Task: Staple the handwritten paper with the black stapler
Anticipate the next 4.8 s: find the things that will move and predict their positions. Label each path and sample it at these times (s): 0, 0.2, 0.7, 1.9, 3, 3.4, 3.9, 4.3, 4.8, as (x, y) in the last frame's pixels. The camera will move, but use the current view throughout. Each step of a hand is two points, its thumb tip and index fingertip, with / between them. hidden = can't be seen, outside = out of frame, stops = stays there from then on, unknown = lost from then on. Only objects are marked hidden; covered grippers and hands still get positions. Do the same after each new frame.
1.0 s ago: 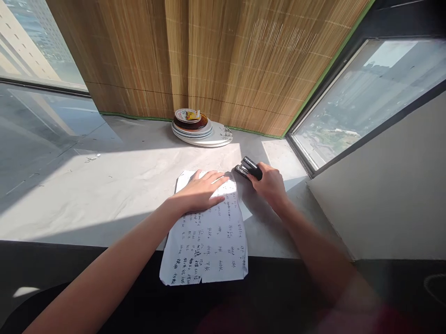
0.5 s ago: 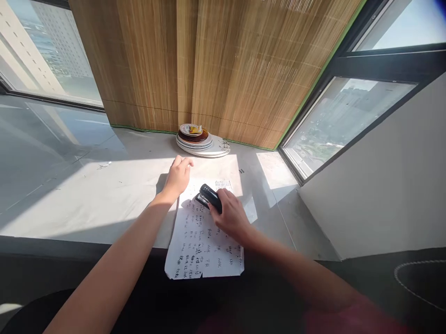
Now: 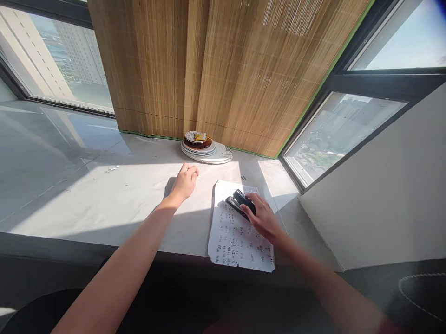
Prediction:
black stapler: (241, 204) (243, 206) (200, 199) (220, 199) (217, 196) stops
handwritten white paper: (240, 227) (240, 226) (196, 226) (216, 223) (214, 218) (212, 218) (211, 220) (214, 224) (222, 233)
left hand: (193, 173)/(198, 177) (186, 166)/(189, 169) (124, 157)/(131, 171) (200, 188)/(204, 191) (191, 168)/(195, 170) (173, 152)/(199, 161) (192, 162)/(208, 174) (199, 166)/(209, 180) (191, 182)/(195, 183)
right hand: (247, 201)/(247, 201) (250, 182)/(248, 182) (194, 180)/(197, 172) (222, 211)/(223, 197) (227, 211)/(229, 191) (227, 210)/(230, 191) (228, 210)/(230, 190) (229, 209)/(232, 187) (230, 207)/(231, 188)

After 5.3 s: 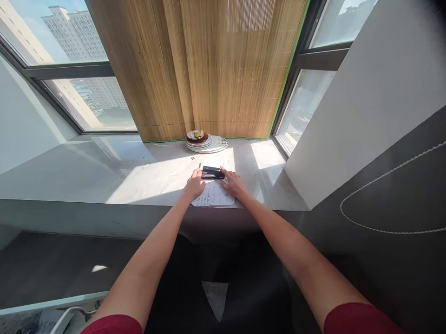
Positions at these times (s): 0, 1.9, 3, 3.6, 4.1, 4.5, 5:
black stapler: (213, 173) (213, 183) (220, 181) (217, 179) stops
left hand: (206, 183)/(205, 173) (199, 177)/(204, 175) (200, 175)/(201, 176) (208, 181)/(211, 187) (208, 181)/(210, 190) (199, 179)/(202, 185) (188, 183)/(187, 176)
right hand: (221, 181)/(220, 169) (226, 186)/(218, 178) (223, 184)/(226, 185) (207, 195)/(203, 193) (211, 186)/(207, 189) (233, 170)/(231, 171) (238, 159)/(236, 160)

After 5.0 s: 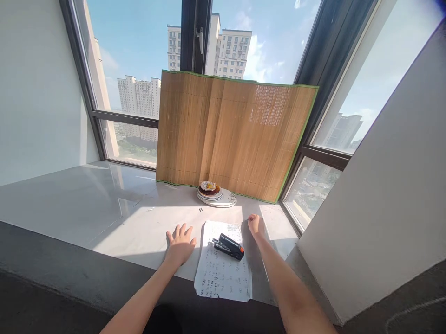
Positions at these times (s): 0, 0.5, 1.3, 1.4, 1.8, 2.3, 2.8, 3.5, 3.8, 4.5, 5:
left hand: (193, 239)/(193, 229) (191, 229)/(191, 226) (195, 225)/(201, 225) (194, 228)/(202, 226) (198, 229)/(204, 224) (218, 239)/(220, 235) (218, 242)/(220, 240) (218, 239)/(219, 239) (219, 240)/(219, 241) (219, 241)/(219, 241) (217, 246)/(220, 241)
right hand: (249, 221)/(247, 222) (252, 231)/(250, 232) (251, 231)/(249, 232) (251, 231)/(249, 232) (241, 233)/(238, 237) (229, 249)/(229, 243) (229, 249)/(229, 244) stops

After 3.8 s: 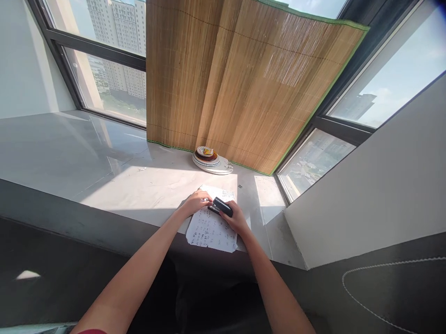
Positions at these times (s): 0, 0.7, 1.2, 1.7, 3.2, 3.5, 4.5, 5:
black stapler: (222, 207) (221, 207) (222, 209) (220, 212) (255, 210) stops
left hand: (212, 203)/(211, 204) (211, 203)/(211, 203) (210, 208)/(213, 204) (210, 210)/(215, 208) (206, 200)/(211, 203) (216, 202)/(221, 203) (246, 229)/(251, 215) (249, 231)/(252, 216)
right hand: (221, 211)/(222, 208) (221, 211)/(222, 208) (221, 213)/(222, 210) (220, 216)/(222, 213) (256, 212)/(256, 204) (257, 211)/(256, 202) (258, 212)/(253, 201) (260, 213)/(254, 202)

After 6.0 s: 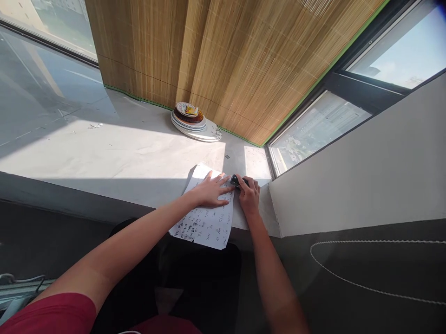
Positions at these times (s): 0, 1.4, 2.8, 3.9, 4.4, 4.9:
black stapler: (238, 182) (242, 178) (203, 179) stops
handwritten white paper: (205, 209) (205, 209) (215, 202) (180, 186) (147, 176) (191, 191)
left hand: (230, 204)/(237, 189) (178, 158)/(182, 153) (104, 148)/(103, 141) (106, 151)/(105, 144) stops
right hand: (242, 186)/(236, 175) (245, 183)/(246, 178) (240, 178)/(233, 179) (187, 156)/(190, 146) (161, 145)/(168, 134) (202, 161)/(204, 151)

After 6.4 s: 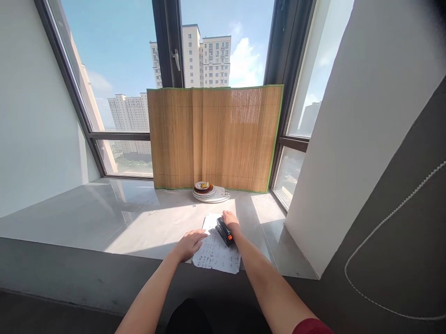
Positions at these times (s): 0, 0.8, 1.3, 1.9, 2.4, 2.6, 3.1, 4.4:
left hand: (200, 243)/(208, 235) (199, 242)/(205, 237) (200, 242)/(202, 234) (202, 242)/(199, 227) (203, 243)/(199, 228) (205, 243)/(200, 229) (205, 238)/(201, 228) (174, 235)/(192, 223)
right hand: (223, 216)/(221, 218) (228, 240)/(226, 232) (233, 227)/(234, 234) (235, 227)/(241, 238) (231, 227)/(233, 230) (224, 234)/(229, 224) (221, 235)/(222, 227) (218, 236)/(218, 233)

